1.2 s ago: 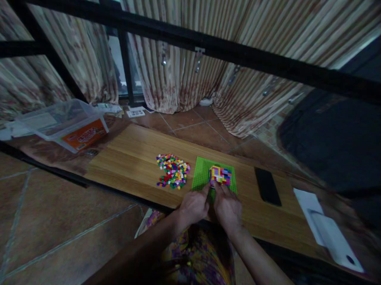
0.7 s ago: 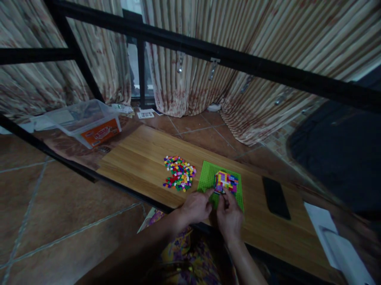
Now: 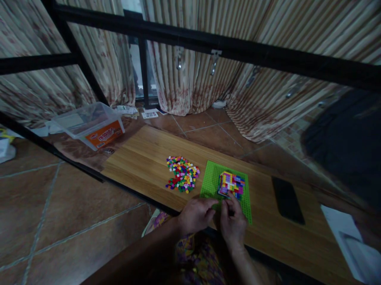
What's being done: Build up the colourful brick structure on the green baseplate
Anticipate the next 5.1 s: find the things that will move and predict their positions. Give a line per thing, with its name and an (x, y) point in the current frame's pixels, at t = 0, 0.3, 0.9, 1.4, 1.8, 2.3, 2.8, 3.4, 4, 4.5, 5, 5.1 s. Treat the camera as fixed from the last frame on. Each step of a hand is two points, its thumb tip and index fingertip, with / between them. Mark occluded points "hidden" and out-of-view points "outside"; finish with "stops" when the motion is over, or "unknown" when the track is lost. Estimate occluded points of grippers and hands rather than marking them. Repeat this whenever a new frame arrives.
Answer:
left hand: (214, 212)/(221, 204) (214, 212)/(220, 206) (212, 212)/(218, 210) (211, 213)/(214, 214) unknown
right hand: (225, 202)/(227, 192) (225, 202)/(229, 192) (228, 201)/(227, 197) (227, 201)/(224, 199) (226, 202)/(224, 201) (232, 202)/(229, 202) (249, 174)/(242, 170) (238, 177)/(234, 171) (238, 175)/(235, 169) (232, 175)/(235, 167) stops

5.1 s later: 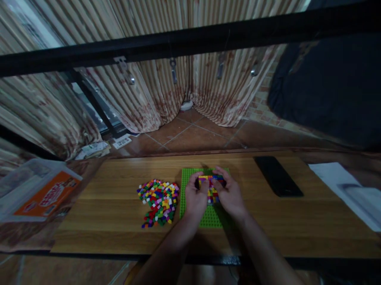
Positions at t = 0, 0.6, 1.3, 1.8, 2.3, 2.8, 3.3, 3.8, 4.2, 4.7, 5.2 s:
small white brick: hidden hidden hidden (173, 200) (212, 193) (206, 197) (206, 198) (207, 197) (208, 198) (209, 192) (209, 192)
left hand: (207, 181)/(205, 174) (166, 166)/(165, 165) (172, 168)/(171, 167) (177, 169)/(176, 168) (192, 175)/(192, 175) (193, 176)/(195, 176) (194, 177)/(196, 177) (196, 178)/(198, 178) (199, 181)/(200, 178) stops
right hand: (214, 179)/(214, 167) (180, 205)/(171, 207) (177, 206)/(172, 209) (178, 204)/(171, 205) (217, 197)/(210, 194) (208, 201)/(205, 203) (208, 201)/(205, 201) (210, 199)/(206, 200) (211, 199)/(208, 200) (211, 195)/(211, 193) (210, 195)/(211, 194)

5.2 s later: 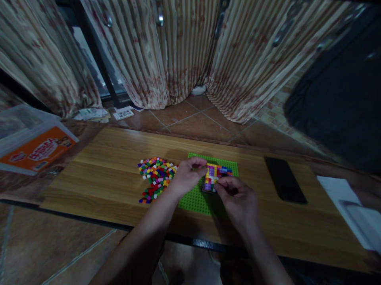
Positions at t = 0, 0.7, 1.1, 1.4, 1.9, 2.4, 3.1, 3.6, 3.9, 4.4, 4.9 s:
small pink brick: hidden hidden hidden hidden hidden hidden (182, 172) (203, 174) (212, 179) (221, 181) (213, 187)
left hand: (208, 170)/(209, 166) (212, 187)/(213, 161) (213, 186)/(214, 162) (213, 187)/(213, 163) (179, 170)/(190, 166) (179, 173)/(185, 174) (181, 173)/(184, 174) (203, 174)/(203, 176) (214, 181)/(214, 183) (209, 174)/(209, 179) (208, 180)/(206, 185)
right hand: (217, 184)/(217, 183) (217, 184)/(217, 184) (218, 185)/(216, 184) (217, 184)/(216, 184) (223, 180)/(220, 181) (224, 181)/(222, 182) (222, 180)/(220, 181) (221, 181)/(218, 177) (216, 184)/(211, 177) (224, 184)/(221, 181) (218, 190)/(215, 188)

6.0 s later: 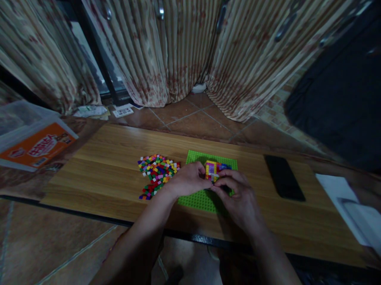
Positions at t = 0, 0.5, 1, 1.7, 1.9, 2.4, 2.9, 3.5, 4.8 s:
left hand: (212, 185)/(206, 179) (214, 186)/(206, 179) (215, 185)/(207, 180) (215, 186)/(207, 179) (215, 186)/(206, 179) (212, 182)/(207, 179) (210, 186)/(206, 178) (210, 187)/(206, 179) (190, 161)/(192, 161)
right hand: (213, 186)/(215, 189) (213, 186)/(215, 189) (218, 185)/(216, 187) (217, 182)/(214, 185) (218, 181)/(214, 184) (216, 181)/(213, 182) (216, 181)/(213, 182) (215, 181)/(212, 181) (171, 196)/(167, 198)

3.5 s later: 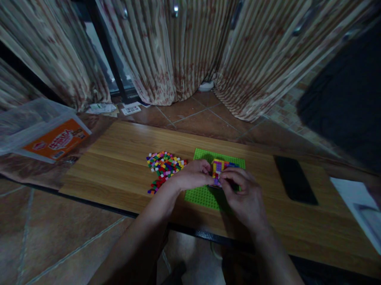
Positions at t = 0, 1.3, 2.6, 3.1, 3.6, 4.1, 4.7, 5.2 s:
left hand: (218, 185)/(214, 176) (198, 158)/(199, 159) (213, 169)/(212, 170) (220, 179)/(217, 166) (221, 180)/(216, 162) (221, 180)/(215, 162) (202, 158)/(201, 149) (197, 153)/(196, 148)
right hand: (222, 179)/(220, 179) (178, 192)/(174, 194) (225, 183)/(219, 182) (226, 183)/(221, 178) (227, 183)/(221, 177) (226, 183)/(222, 177) (215, 186)/(209, 184) (191, 191)/(181, 188)

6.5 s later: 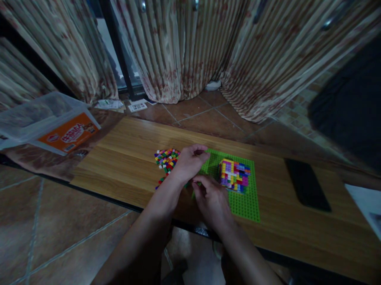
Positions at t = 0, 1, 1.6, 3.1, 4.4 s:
small red brick: (192, 181) (244, 174) (234, 185) (233, 183) hidden
left hand: (210, 155)/(210, 151) (215, 160)/(216, 159) (217, 164)/(218, 161) (232, 183)/(224, 159) (209, 154)/(208, 149)
right hand: (197, 184)/(191, 183) (247, 179)/(243, 172) (236, 188)/(233, 190) (234, 187)/(231, 182) (218, 190)/(213, 189)

